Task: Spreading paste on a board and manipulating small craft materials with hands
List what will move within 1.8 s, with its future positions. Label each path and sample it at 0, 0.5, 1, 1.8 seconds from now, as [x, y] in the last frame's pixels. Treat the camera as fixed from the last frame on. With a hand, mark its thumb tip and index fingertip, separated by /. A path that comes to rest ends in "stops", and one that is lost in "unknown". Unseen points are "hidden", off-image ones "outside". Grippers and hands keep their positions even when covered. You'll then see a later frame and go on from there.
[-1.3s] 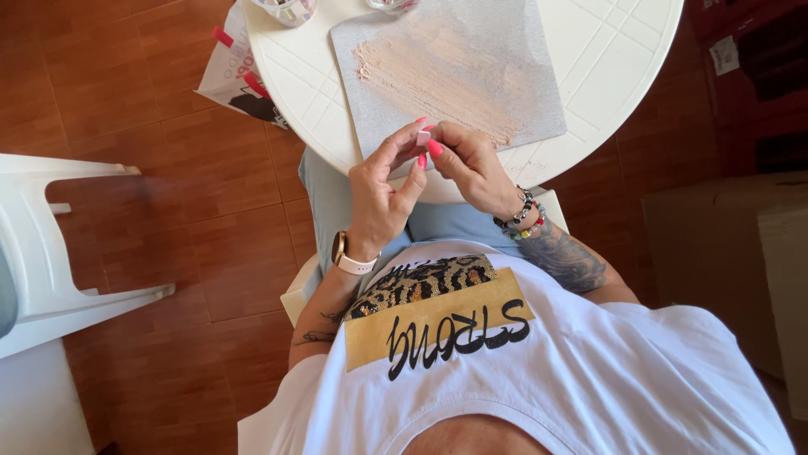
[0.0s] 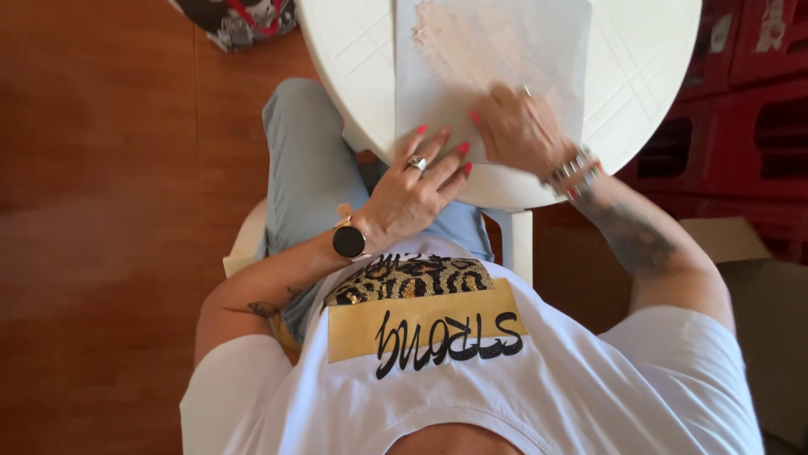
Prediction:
left hand: [454, 183]/[466, 167] [437, 164]/[447, 168] [433, 164]/[444, 168] [446, 164]/[449, 166]
right hand: [477, 111]/[489, 121] [489, 125]/[498, 136] [436, 38]/[445, 52] [470, 92]/[473, 95]

